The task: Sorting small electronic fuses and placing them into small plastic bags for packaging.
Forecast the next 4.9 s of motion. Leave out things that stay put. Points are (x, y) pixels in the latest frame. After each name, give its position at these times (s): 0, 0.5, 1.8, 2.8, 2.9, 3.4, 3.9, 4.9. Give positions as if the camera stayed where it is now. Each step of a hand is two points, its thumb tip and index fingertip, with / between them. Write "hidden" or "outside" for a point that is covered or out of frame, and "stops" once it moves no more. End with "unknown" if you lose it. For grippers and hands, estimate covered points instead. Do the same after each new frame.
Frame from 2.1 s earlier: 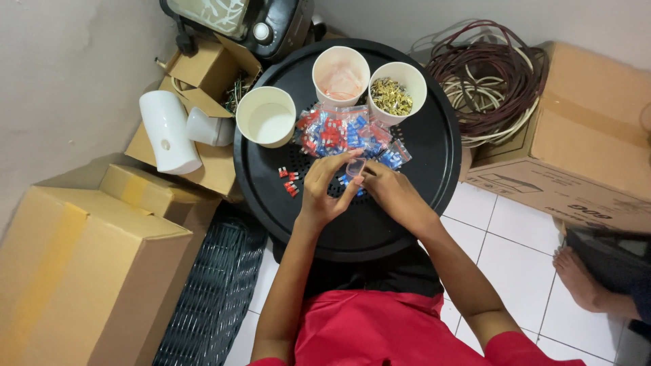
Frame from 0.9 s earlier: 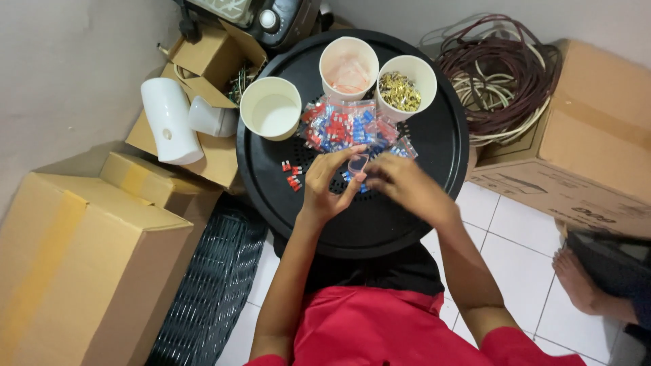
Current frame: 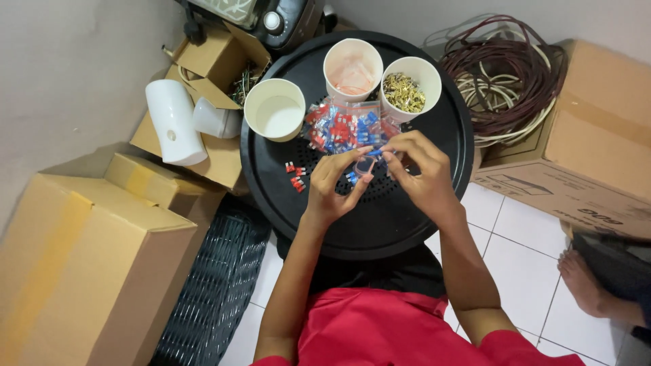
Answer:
right hand: (383, 153)/(381, 148) (377, 158)/(371, 156) (374, 170)/(375, 163) (361, 199)/(365, 192) (361, 193)/(363, 191) (352, 188)/(357, 183) (387, 144)/(391, 134) (363, 170)/(369, 171)

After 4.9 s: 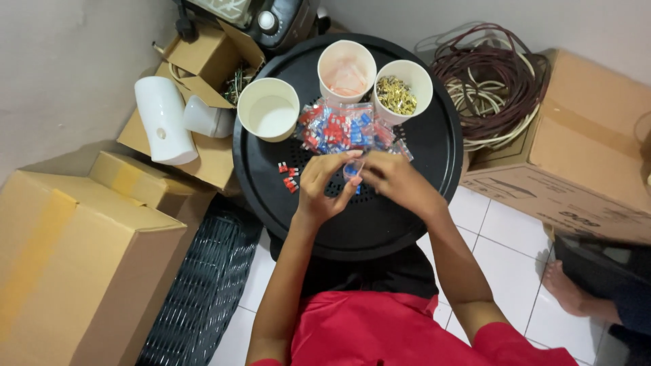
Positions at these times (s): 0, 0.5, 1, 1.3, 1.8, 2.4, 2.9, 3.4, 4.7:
small clear zip bag: (353, 170) (360, 174) (363, 172) (362, 172) (360, 169) (361, 174) (368, 182) (374, 192) (359, 176)
blue blade fuse: (357, 189) (360, 176) (364, 161) hidden hidden hidden hidden hidden hidden
left hand: (362, 177)/(355, 155) (369, 182)/(363, 157) (368, 179)/(362, 153) (367, 179)/(360, 156) (365, 177)/(358, 158) (356, 169)/(356, 167) (366, 177)/(364, 178) (365, 183)/(361, 186) (359, 180)/(350, 172)
right hand: (359, 172)/(364, 173) (358, 192)/(360, 190) (367, 164)/(373, 159) (368, 171)/(365, 164) (372, 165)/(367, 159) (366, 173)/(368, 167) (371, 179)/(369, 176) (386, 183)/(386, 183) (368, 187)/(374, 154)

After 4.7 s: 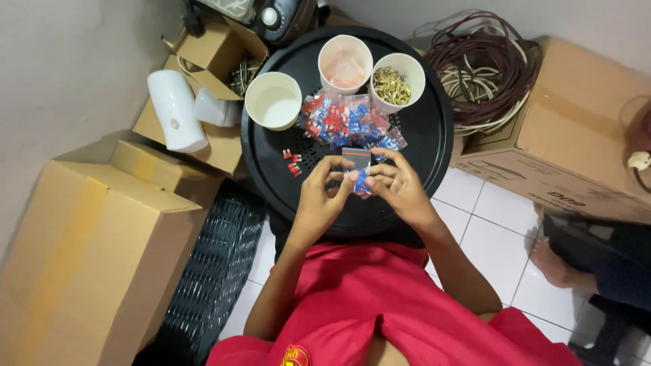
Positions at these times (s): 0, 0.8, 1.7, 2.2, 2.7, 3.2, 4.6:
small clear zip bag: (357, 171) (357, 167) (351, 154) (339, 74) (335, 72) (324, 72) hidden
left hand: (356, 175)/(349, 167) (357, 167)/(351, 152) (351, 161)/(345, 144) (335, 86)/(332, 61) (333, 87)/(330, 62) (316, 84)/(312, 60) (288, 161)/(273, 137)
right hand: (365, 180)/(371, 149) (359, 175)/(362, 151) (362, 162)/(364, 147) (339, 84)/(342, 77) (340, 83)/(339, 73) (328, 82)/(331, 74) (284, 155)/(278, 149)

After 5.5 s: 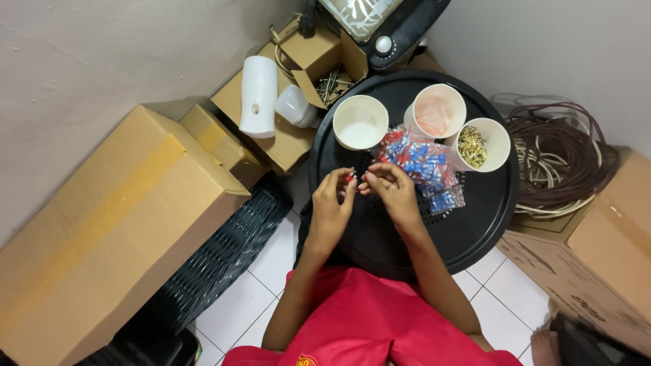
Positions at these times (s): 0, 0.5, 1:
red blade fuses: (350, 178) (400, 185) (423, 197)
red blade fuse: (365, 179) (409, 195) (445, 206)
left hand: (354, 182)/(351, 172) (410, 190)/(417, 178) (444, 205)/(452, 187)
right hand: (370, 175)/(370, 167) (420, 190)/(423, 178) (454, 201)/(453, 189)

